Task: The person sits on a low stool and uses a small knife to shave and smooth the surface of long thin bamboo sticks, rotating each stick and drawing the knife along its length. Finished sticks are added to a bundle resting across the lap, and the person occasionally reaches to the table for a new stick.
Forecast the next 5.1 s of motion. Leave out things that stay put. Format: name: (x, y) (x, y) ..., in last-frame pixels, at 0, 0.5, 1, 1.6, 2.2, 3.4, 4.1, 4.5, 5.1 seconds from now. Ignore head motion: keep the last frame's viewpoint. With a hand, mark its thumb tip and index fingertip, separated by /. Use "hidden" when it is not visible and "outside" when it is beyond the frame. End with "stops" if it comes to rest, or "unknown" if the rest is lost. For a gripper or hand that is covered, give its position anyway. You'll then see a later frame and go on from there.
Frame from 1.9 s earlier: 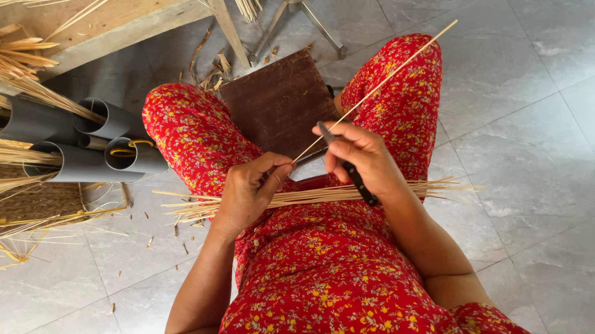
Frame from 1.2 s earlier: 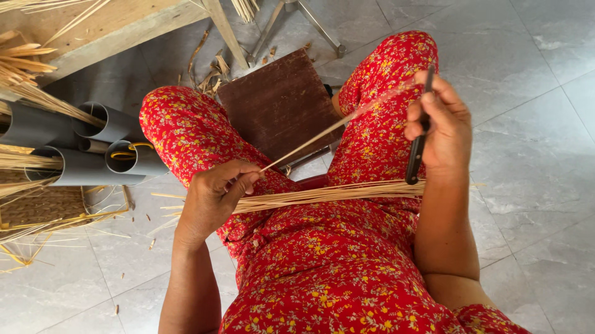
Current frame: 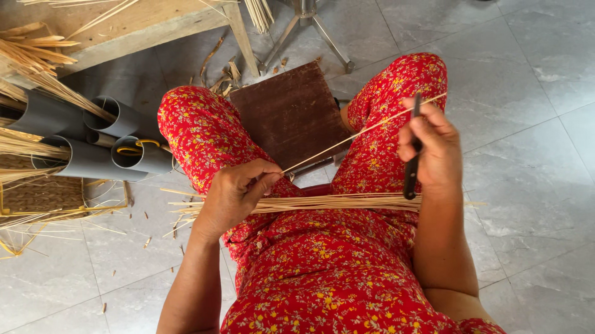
small black-handled knife: (414, 146) (379, 169) (368, 165) (453, 140) (342, 183) (419, 148) (338, 173) (348, 173) (342, 166)
thin bamboo stick: (320, 154) (329, 132) (335, 145) (317, 145) (346, 137) (289, 154) (248, 208) (253, 197) (255, 186)
left hand: (277, 178)/(279, 171) (289, 166)/(289, 162) (296, 174)/(296, 169) (278, 173)/(279, 168) (303, 172)/(305, 167) (257, 180)/(263, 173) (293, 174)/(296, 159) (297, 153)/(303, 143) (296, 158)/(301, 141)
right hand: (415, 120)/(410, 103) (372, 147)/(362, 121) (361, 143)/(349, 129) (461, 111)/(459, 93) (327, 166)/(313, 154) (420, 123)/(413, 101) (327, 154)/(312, 143) (341, 151)/(325, 146) (339, 161)/(331, 126)

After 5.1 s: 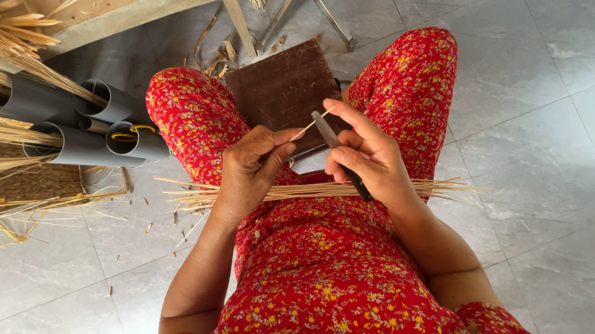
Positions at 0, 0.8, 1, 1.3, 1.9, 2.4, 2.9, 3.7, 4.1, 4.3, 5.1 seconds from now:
small black-handled knife: (341, 156) (329, 154) (335, 155) (337, 154) (361, 137) (413, 110) (320, 160) (378, 122) (361, 140) (355, 138) (351, 141)
thin bamboo stick: (252, 176) (307, 146) (307, 151) (306, 153) (286, 165) (246, 160) (296, 150) (270, 174) (263, 171) (265, 175) (260, 176)
left hand: (294, 147)/(299, 130) (297, 153)/(297, 152) (298, 156)/(298, 155) (297, 161)/(297, 159) (285, 170)/(284, 167) (248, 163)/(249, 165) (290, 154)/(288, 156) (274, 171)/(273, 171) (265, 168)/(265, 172) (265, 173)/(267, 176) (261, 174)/(263, 177)
right hand: (338, 151)/(330, 113) (326, 149)/(314, 133) (328, 146)/(315, 140) (333, 142)/(319, 137) (358, 123)/(343, 116) (411, 95)/(400, 81) (311, 150)/(295, 139) (384, 103)/(370, 96) (359, 128)/(343, 103) (350, 124)/(333, 114) (346, 130)/(329, 113)

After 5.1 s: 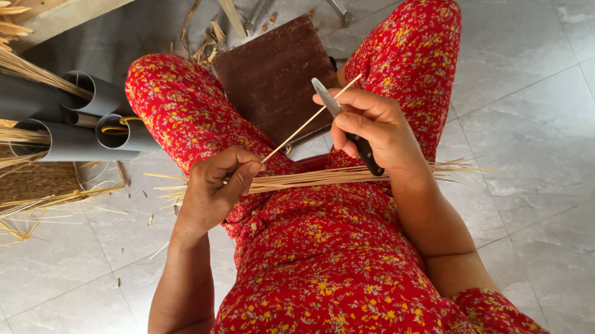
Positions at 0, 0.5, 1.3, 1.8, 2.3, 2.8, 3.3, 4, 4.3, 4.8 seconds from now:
small black-handled knife: (348, 127) (407, 91) (320, 146) (374, 103) (318, 150) (395, 91) (320, 150) (355, 138) (389, 93) (373, 110)
thin bamboo stick: (255, 168) (234, 161) (291, 140) (270, 155) (291, 140) (268, 155) (288, 139) (322, 128) (333, 116) (341, 104)
left hand: (256, 165)/(258, 168) (237, 160)/(241, 164) (279, 148)/(281, 151) (265, 156)/(269, 158) (280, 148)/(283, 150) (261, 157)/(265, 159) (280, 145)/(282, 146) (311, 136)/(311, 133) (325, 126)/(321, 122) (330, 118)/(328, 112)
right hand: (342, 116)/(323, 98) (398, 78)/(385, 45) (309, 136)/(291, 130) (365, 91)/(349, 74) (307, 140)/(289, 130) (394, 74)/(382, 56) (309, 142)/(288, 126) (345, 125)/(329, 116) (380, 77)/(365, 67) (365, 95)/(349, 87)

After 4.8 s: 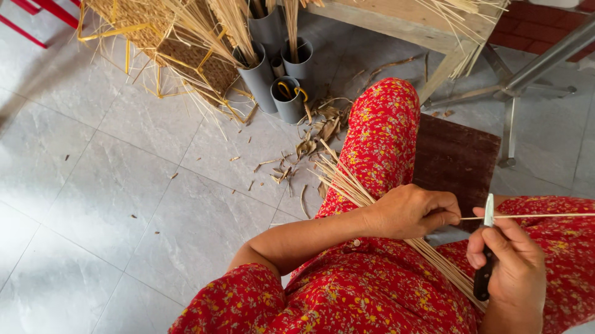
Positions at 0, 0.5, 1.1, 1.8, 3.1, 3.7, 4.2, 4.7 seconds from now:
small black-handled knife: (486, 247) (494, 261) (439, 242) (513, 254) (594, 260) outside (594, 242) (593, 234)
thin bamboo stick: (467, 219) (403, 205) (400, 211) (385, 211) (452, 171) (446, 59) hidden hidden
left hand: (454, 221)/(455, 216) (397, 204)/(397, 206) (398, 214)/(397, 214) (379, 209)/(377, 209) (462, 171)/(460, 165) (420, 49)/(421, 49) unknown
right hand: (491, 230)/(481, 212) (504, 245)/(505, 214) (442, 226)/(433, 204) (526, 239)/(521, 216) outside outside (588, 228)/(585, 210) (590, 219)/(584, 202)

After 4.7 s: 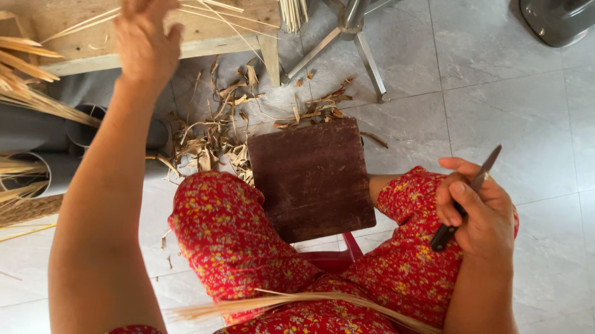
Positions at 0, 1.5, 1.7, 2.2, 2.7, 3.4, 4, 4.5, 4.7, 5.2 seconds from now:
small black-handled knife: (466, 198) (471, 285) (465, 283) (465, 289) (486, 304) (483, 304) (477, 299) (483, 301) (492, 307) (409, 304)
thin bamboo stick: hidden hidden hidden hidden hidden hidden hidden (341, 285) (344, 283) (365, 275)
left hand: (184, 18)/outside (338, 298)/(334, 289) (344, 293)/(340, 287) (344, 289)/(345, 282) (338, 285)/(337, 281) (346, 300)/(341, 293) (350, 294)/(344, 290) (353, 283)/(352, 280) (354, 283)/(353, 276) (353, 281)/(357, 272)
right hand: (459, 185)/(450, 165) (521, 279)/(457, 249) (507, 278)/(448, 247) (505, 284)/(449, 250) (534, 307)/(473, 266) (527, 304)/(470, 267) (516, 293)/(467, 261) (527, 298)/(473, 264) (551, 309)/(485, 272) (410, 294)/(405, 246)

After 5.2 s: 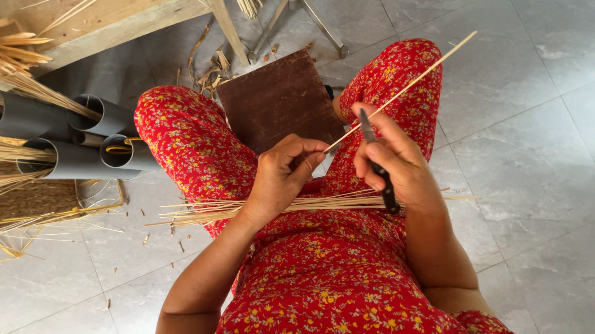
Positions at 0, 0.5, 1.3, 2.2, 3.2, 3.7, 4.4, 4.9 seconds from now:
small black-handled knife: (377, 161) (354, 171) (470, 131) (350, 166) (361, 159) (390, 143) (421, 119) (391, 73)
thin bamboo stick: (332, 147) (346, 127) (328, 157) (348, 123) (352, 130) (357, 130) (331, 141) (274, 127)
left hand: (322, 156)/(324, 147) (317, 154)/(319, 150) (292, 175)/(297, 176) (299, 158)/(302, 157) (302, 167)/(306, 167) (295, 172)/(298, 172) (274, 177)/(278, 178) (230, 170)/(236, 171)
right hand: (373, 147)/(361, 112) (344, 156)/(324, 130) (487, 110)/(487, 85) (343, 148)/(323, 128) (356, 140)/(337, 131) (389, 122)/(372, 109) (422, 98)/(411, 79) (386, 46)/(373, 34)

